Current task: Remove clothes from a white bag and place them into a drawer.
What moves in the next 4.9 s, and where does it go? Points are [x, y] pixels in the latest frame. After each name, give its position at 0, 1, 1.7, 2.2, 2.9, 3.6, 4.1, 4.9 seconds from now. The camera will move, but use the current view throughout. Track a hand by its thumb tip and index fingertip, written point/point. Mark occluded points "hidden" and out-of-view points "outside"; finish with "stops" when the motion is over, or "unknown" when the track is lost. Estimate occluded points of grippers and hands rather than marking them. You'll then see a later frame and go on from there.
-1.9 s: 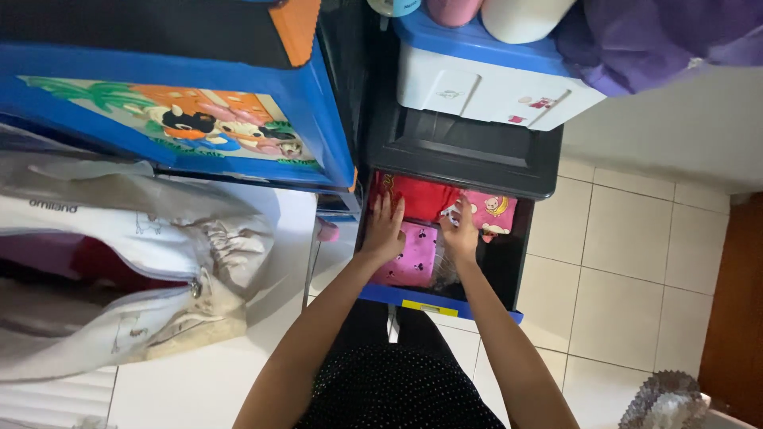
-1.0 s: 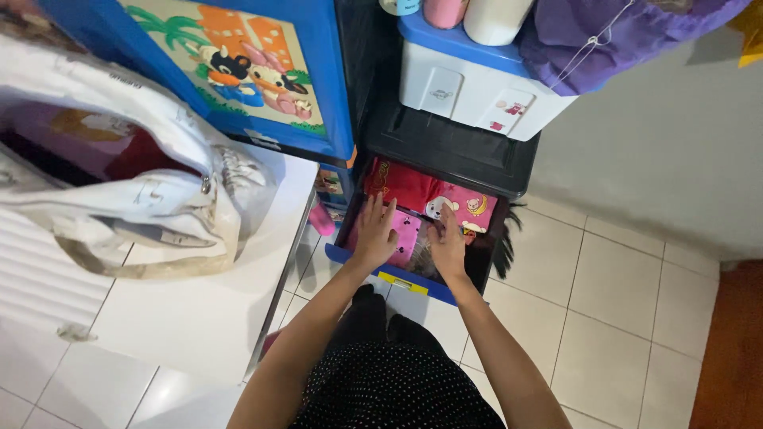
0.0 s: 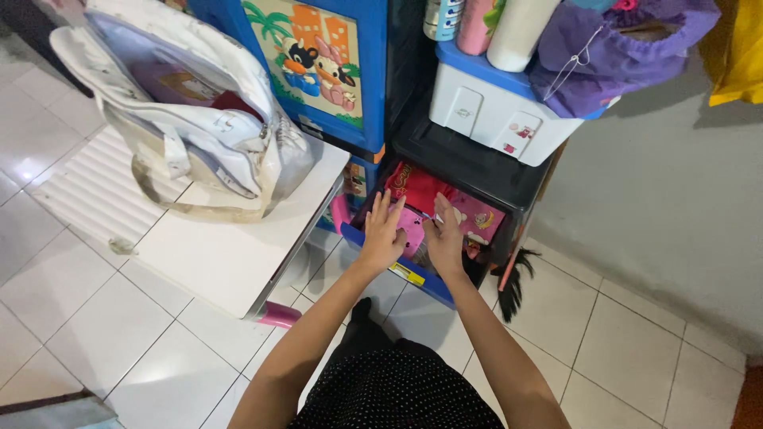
purple princess-print shirt: [176, 82] [176, 82] [176, 82] [176, 82] [176, 82] [176, 82] [176, 82] [162, 91]
white zippered bag: [191, 110] [191, 110] [191, 110] [191, 110] [195, 116] [200, 113] [209, 118] [197, 114]
left hand: [402, 234]/[404, 197] [337, 222]/[331, 183] [260, 201]/[240, 163] [216, 187]/[188, 146] [186, 181]/[158, 140] [170, 136]/[172, 127] [181, 138]/[181, 128] [174, 136]/[153, 122]
right hand: [425, 221]/[439, 194] [361, 194]/[365, 164] [285, 174]/[280, 147] [225, 150]/[211, 118] [190, 153]/[180, 131] [199, 141]/[193, 146] [206, 113]/[194, 103] [174, 126]/[179, 95]

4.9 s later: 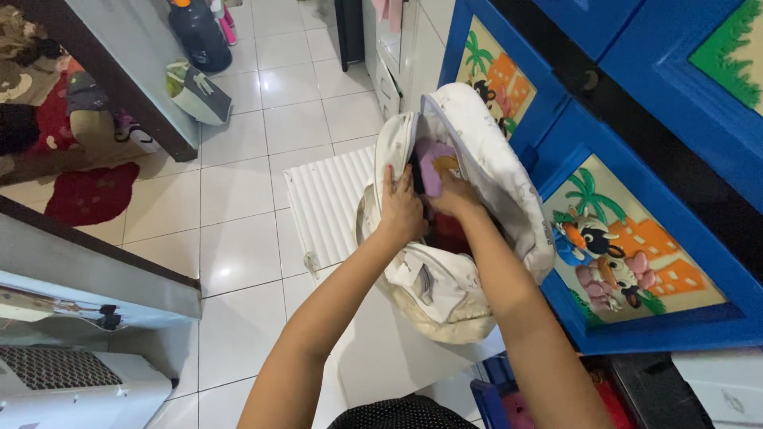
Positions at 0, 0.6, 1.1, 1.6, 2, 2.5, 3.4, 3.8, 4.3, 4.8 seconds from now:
purple princess-print shirt: [439, 167] [440, 161] [440, 151] [439, 164] [447, 172] [436, 206] [381, 279] [369, 325] [362, 362] [360, 376]
white zippered bag: [459, 214] [459, 211] [461, 210] [458, 215] [465, 261] stops
left hand: [426, 223]/[416, 197] [426, 218]/[418, 190] [426, 198]/[424, 173] [430, 193]/[427, 162] [431, 203]/[423, 167] [419, 222]/[407, 185] [353, 271]/[375, 249] [346, 317]/[359, 292] [347, 352]/[357, 327] [359, 373]/[364, 347]
right hand: [422, 198]/[443, 169] [447, 187]/[454, 170] [454, 166]/[456, 138] [454, 171]/[456, 143] [463, 187]/[467, 150] [457, 235]/[459, 184] [409, 313]/[423, 262] [393, 354]/[407, 304] [384, 373]/[401, 331] [365, 376]/[396, 343]

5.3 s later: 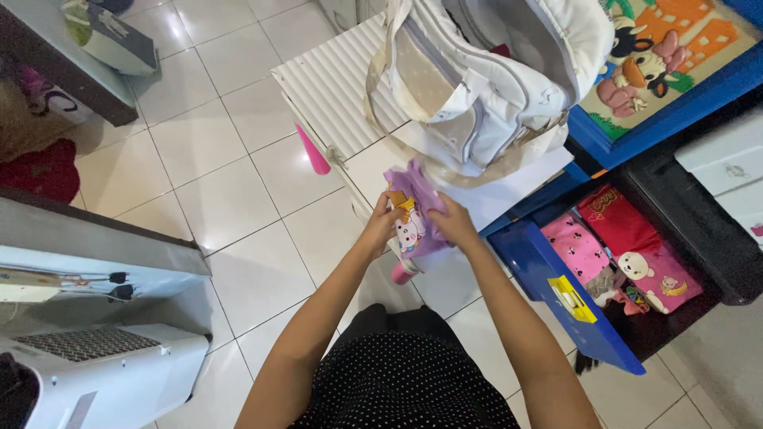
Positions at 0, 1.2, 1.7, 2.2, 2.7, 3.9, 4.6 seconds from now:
purple princess-print shirt: [416, 211] [422, 207] [432, 210] [454, 223] [478, 238] [612, 280] [631, 297]
left hand: [403, 212]/[402, 197] [390, 210]/[390, 190] [426, 228]/[434, 214] [457, 243]/[461, 235] [436, 199]/[431, 207] [583, 268]/[589, 228] [603, 278]/[620, 256]
right hand: [430, 213]/[436, 193] [434, 217]/[437, 205] [464, 191]/[432, 201] [474, 207]/[464, 209] [513, 231]/[499, 221] [646, 293]/[622, 277] [664, 311]/[667, 294]

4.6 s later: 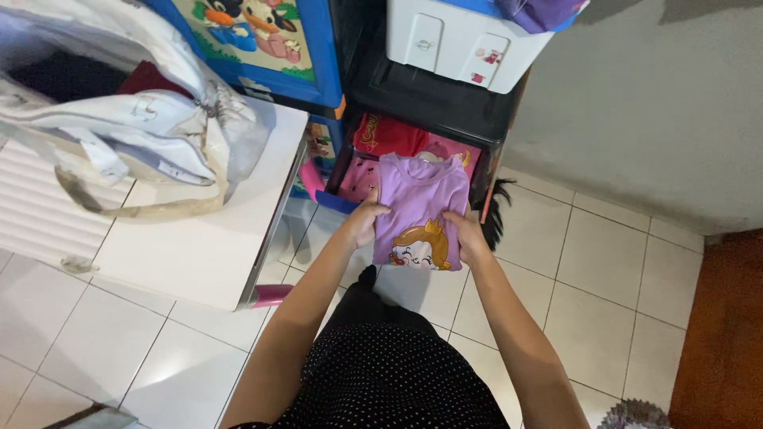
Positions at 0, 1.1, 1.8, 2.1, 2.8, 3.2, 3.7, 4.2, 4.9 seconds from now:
purple princess-print shirt: [420, 214] [430, 185] [426, 179] [427, 174] [432, 172] [432, 158] [427, 157] [428, 148] [435, 149]
left hand: [389, 214]/[397, 183] [405, 174]/[412, 151] [410, 140]/[414, 146] [412, 130]/[420, 137] [416, 132]/[419, 123] [418, 138]/[412, 119] [412, 140]/[413, 136] [411, 142]/[418, 120] [415, 146]/[430, 127]
right hand: [444, 213]/[444, 193] [451, 179]/[459, 161] [454, 161]/[462, 157] [457, 154]/[465, 149] [474, 159]/[476, 155] [451, 154]/[473, 144] [455, 145]/[458, 133] [452, 137]/[463, 121] [445, 156]/[456, 132]

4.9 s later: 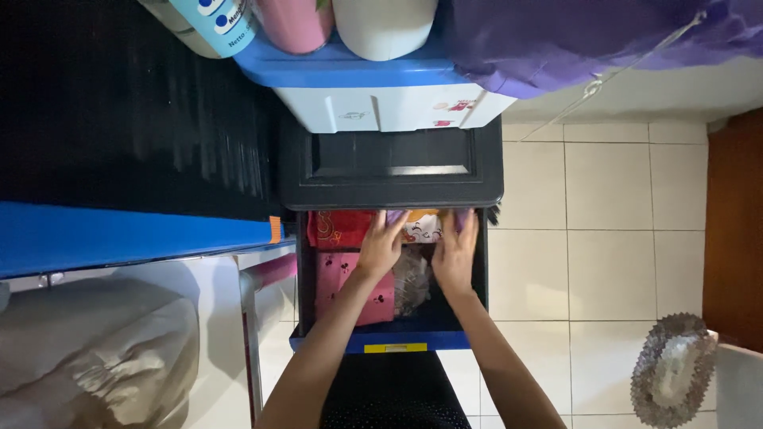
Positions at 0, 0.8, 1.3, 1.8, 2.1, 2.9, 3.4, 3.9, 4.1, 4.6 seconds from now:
purple princess-print shirt: [424, 226] [427, 222] [443, 225] stops
left hand: [399, 233]/[409, 207] [409, 249]/[398, 208] [411, 264]/[397, 226] [424, 293]/[404, 256] [425, 312]/[402, 283] [430, 381]/[399, 362] outside outside outside outside
right hand: [444, 240]/[449, 210] [428, 243]/[449, 210] [442, 264]/[457, 228] [455, 288]/[464, 254] [459, 303]/[463, 268] [456, 359]/[452, 329] [426, 416]/[410, 385] outside outside outside

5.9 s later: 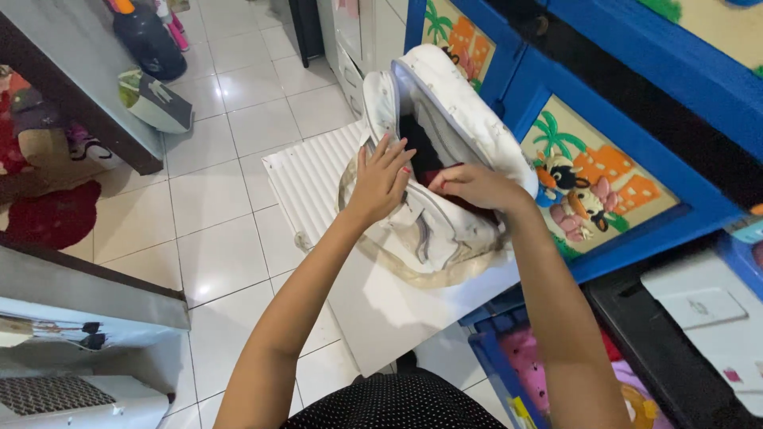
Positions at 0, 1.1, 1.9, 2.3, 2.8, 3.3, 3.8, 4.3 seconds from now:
folded black garment: [418, 145] [418, 145] [397, 128] [396, 121] [397, 110] [410, 105] [411, 107] [395, 129]
left hand: [405, 172]/[413, 152] [383, 178]/[373, 147] [385, 177]/[376, 152] [386, 174]/[380, 143] [393, 163]/[380, 124] [402, 144]/[385, 115] [401, 140]/[376, 111] [388, 158]/[380, 128]
right hand: [440, 192]/[430, 195] [412, 153]/[413, 132] [404, 164]/[412, 142] [407, 146]/[413, 122] [409, 130]/[415, 105] [425, 131]/[433, 102] [432, 136]/[430, 100] [427, 159]/[430, 115]

